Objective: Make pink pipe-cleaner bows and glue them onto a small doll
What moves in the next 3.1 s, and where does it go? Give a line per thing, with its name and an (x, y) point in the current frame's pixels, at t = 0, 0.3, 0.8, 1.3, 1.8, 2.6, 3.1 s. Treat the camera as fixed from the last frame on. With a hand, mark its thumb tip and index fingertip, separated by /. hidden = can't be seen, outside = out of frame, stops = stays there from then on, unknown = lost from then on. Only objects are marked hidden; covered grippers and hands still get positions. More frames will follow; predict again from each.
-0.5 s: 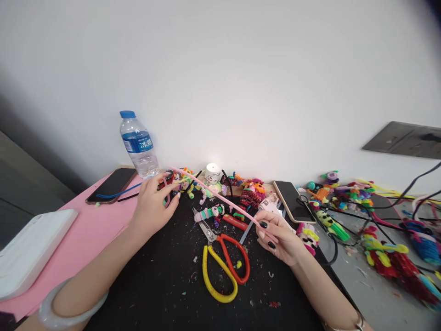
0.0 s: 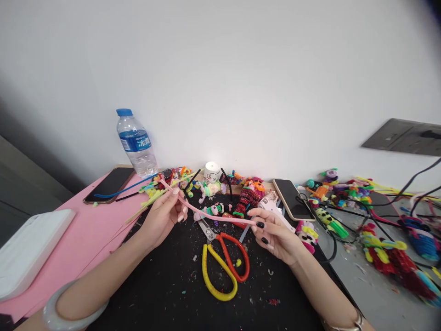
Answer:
long pink pipe cleaner: (205, 215) (235, 254) (226, 201) (243, 249) (257, 239) (256, 240) (253, 236)
left hand: (180, 191)/(184, 199) (201, 209)/(205, 214) (181, 198)/(188, 192) (199, 211)/(204, 217) (208, 234)/(204, 241) (218, 239)/(208, 249) (213, 238)/(205, 250)
right hand: (261, 224)/(251, 213) (281, 214)/(260, 205) (291, 205)/(256, 196) (236, 241)/(233, 238) (232, 252)/(233, 250) (228, 260)/(232, 259) (233, 248)/(239, 251)

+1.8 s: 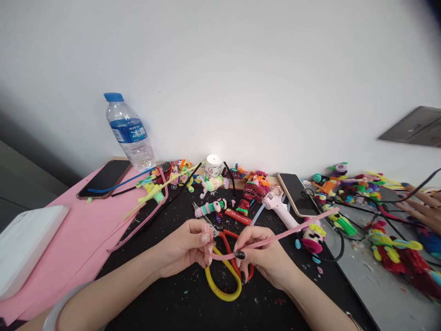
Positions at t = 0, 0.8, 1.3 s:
left hand: (211, 236)/(206, 242) (222, 241)/(211, 251) (217, 240)/(208, 253)
right hand: (238, 255)/(239, 252) (233, 263)/(237, 261) (239, 250)/(244, 252)

